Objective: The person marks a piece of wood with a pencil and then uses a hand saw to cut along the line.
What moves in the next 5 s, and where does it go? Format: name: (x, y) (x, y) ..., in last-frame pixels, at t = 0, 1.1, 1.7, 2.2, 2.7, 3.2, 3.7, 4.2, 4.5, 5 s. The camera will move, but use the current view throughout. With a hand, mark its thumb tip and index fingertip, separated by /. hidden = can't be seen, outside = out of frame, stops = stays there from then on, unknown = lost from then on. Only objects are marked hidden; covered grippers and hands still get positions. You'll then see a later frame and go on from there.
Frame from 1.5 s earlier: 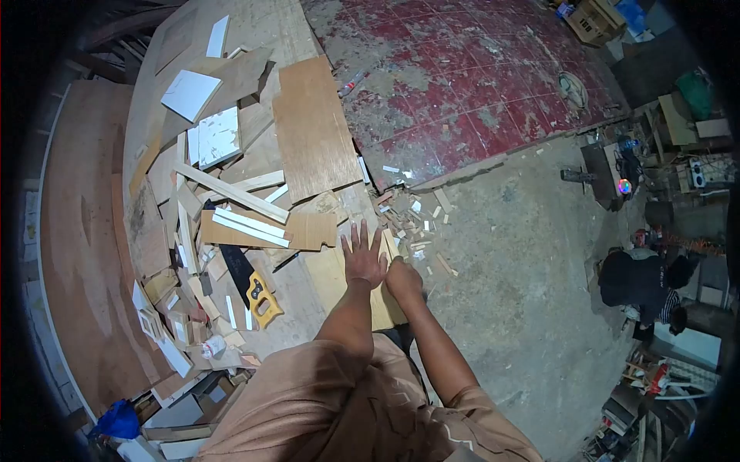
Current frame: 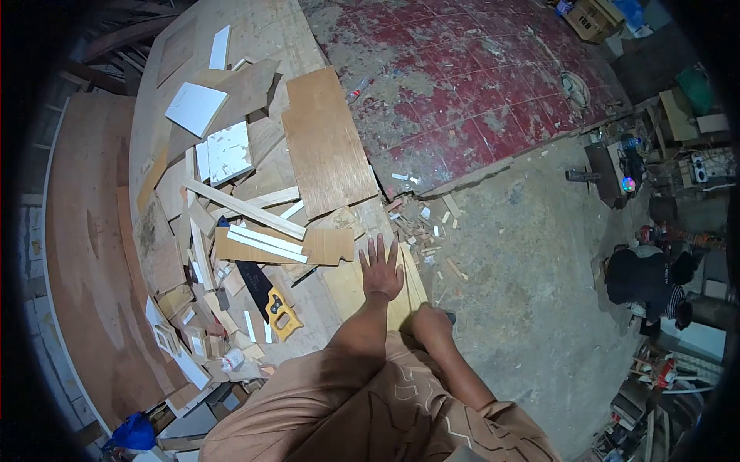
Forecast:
small utility knife: (424, 305) hidden hidden (431, 309) (426, 293) (422, 277) (423, 286) hidden hidden hidden
right hand: (418, 312)/(423, 313) (399, 268)/(404, 272) (415, 290)/(417, 290) (425, 319)/(430, 320) (409, 278)/(413, 279) (419, 289)/(423, 286) (420, 299)/(424, 296) (409, 284)/(412, 287) (408, 271)/(411, 274) (410, 278)/(413, 280)

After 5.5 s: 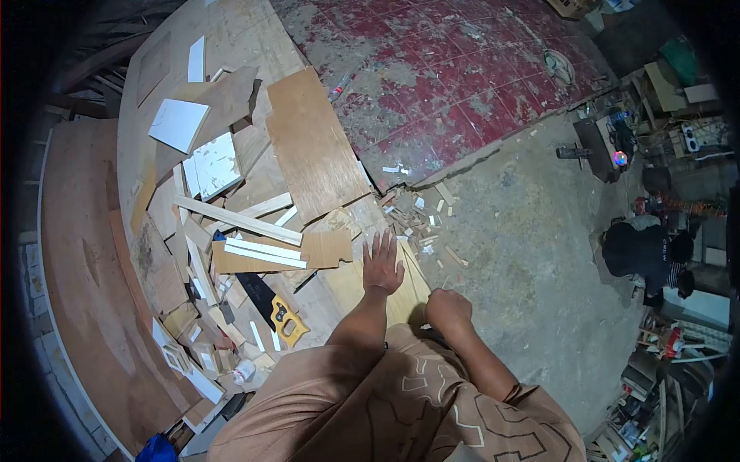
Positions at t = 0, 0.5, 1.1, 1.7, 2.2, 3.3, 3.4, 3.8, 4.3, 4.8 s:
small utility knife: (434, 292) (415, 262) (423, 279) (420, 273) (419, 271) (445, 295) (433, 287) hidden hidden hidden
right hand: (435, 304)/(437, 304) (412, 270)/(415, 271) (420, 293)/(424, 290) (420, 286)/(421, 286) (418, 282)/(421, 280) (435, 309)/(438, 304) (432, 298)/(434, 297) (404, 276)/(409, 280) (414, 281)/(417, 282) (402, 263)/(406, 263)

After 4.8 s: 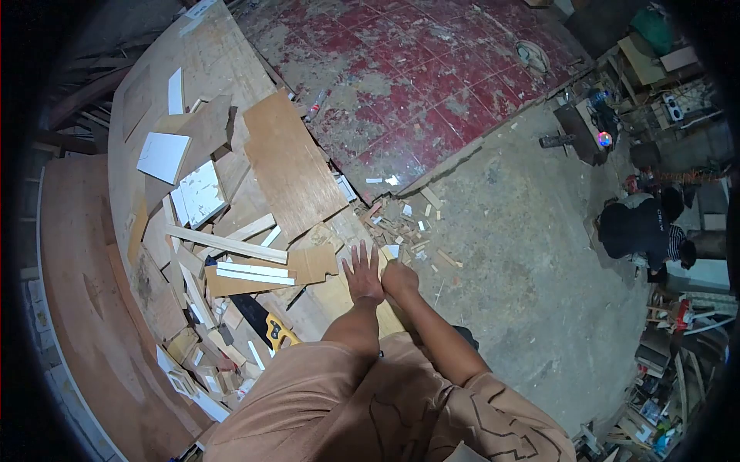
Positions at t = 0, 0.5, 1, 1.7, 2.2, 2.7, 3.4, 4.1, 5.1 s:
small utility knife: hidden hidden (425, 298) (410, 287) (427, 310) (410, 282) (424, 304) (393, 260) (405, 283)
right hand: (387, 270)/(392, 271) (389, 280)/(393, 279) (413, 313)/(418, 312) (409, 297)/(412, 298) (422, 322)/(425, 319) (407, 301)/(410, 298) (420, 315)/(423, 312) (385, 271)/(394, 268) (404, 295)/(407, 291)

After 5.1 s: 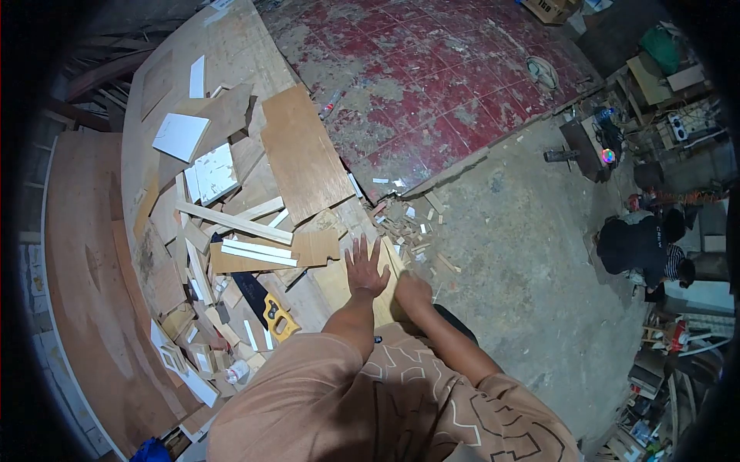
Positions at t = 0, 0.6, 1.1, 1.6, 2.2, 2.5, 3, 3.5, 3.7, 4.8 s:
right hand: (402, 283)/(404, 280) (390, 266)/(394, 268) (384, 269)/(390, 268) (404, 288)/(409, 290) (404, 286)/(407, 288) (395, 277)/(399, 281) (410, 294)/(414, 293) (403, 290)/(408, 290) (401, 281)/(403, 282) (408, 297)/(412, 295)

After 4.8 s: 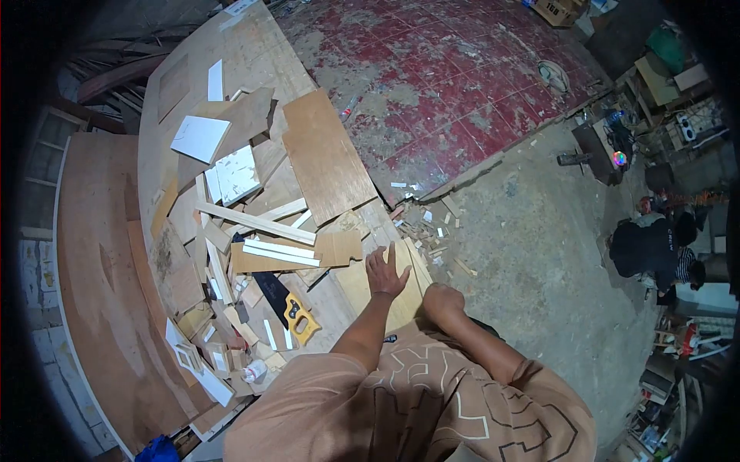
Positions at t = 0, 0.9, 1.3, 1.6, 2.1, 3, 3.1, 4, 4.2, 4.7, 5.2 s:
small utility knife: hidden hidden hidden hidden hidden (419, 257) (417, 259) (435, 284) stops
left hand: (409, 267)/(391, 243) (407, 277)/(394, 241) (406, 295)/(395, 241) unknown
right hand: (430, 296)/(433, 294) (411, 270)/(414, 270) (426, 285)/(429, 285) (414, 270)/(417, 266) (408, 289)/(416, 281) (415, 274)/(421, 268) (409, 274)/(416, 266) (430, 298)/(433, 296) (410, 279)/(418, 277) (419, 290)/(424, 288) (426, 298)/(429, 295)

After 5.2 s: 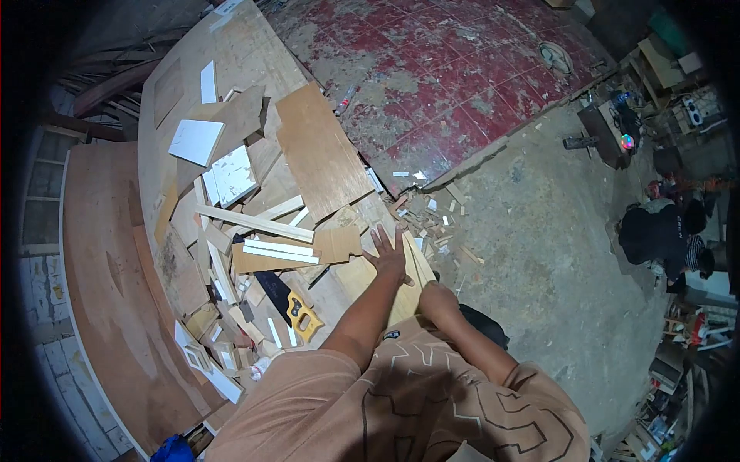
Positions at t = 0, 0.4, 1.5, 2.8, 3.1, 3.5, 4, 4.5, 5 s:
small utility knife: (435, 278) hidden hidden (438, 280) (425, 263) (432, 270) (422, 258) (425, 262) (446, 289)
left hand: (411, 284)/(394, 227) (410, 281)/(394, 227) (411, 283)/(395, 228) (415, 277)/(392, 233) (412, 269)/(393, 234) stops
right hand: (427, 293)/(431, 290) (410, 266)/(415, 258) (422, 282)/(426, 279) (443, 297)/(446, 290) (421, 277)/(425, 271) (430, 290)/(434, 283) (421, 273)/(425, 266) (424, 275)/(426, 272) (443, 302)/(445, 300)

